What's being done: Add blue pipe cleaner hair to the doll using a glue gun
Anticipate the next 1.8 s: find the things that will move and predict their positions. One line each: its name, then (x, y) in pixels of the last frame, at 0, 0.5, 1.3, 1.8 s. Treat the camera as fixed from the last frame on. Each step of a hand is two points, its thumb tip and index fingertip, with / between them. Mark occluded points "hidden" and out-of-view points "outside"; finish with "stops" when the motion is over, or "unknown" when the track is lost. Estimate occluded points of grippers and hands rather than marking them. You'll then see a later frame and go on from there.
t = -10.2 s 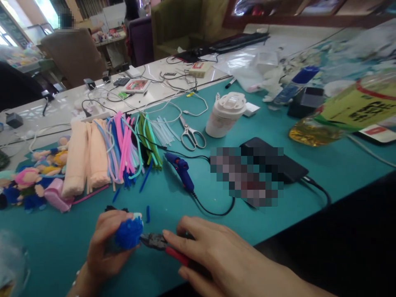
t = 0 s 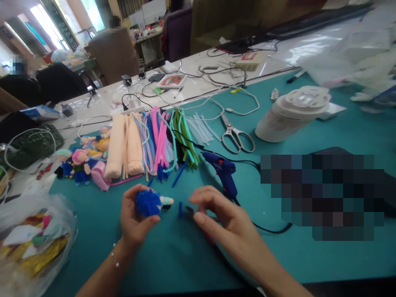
left hand: (158, 217)/(141, 188) (130, 184)/(138, 178) (133, 181)/(138, 180) (138, 185)/(143, 179)
right hand: (194, 208)/(192, 208) (246, 236)/(248, 237) (214, 233)/(206, 236) (187, 215)/(189, 220)

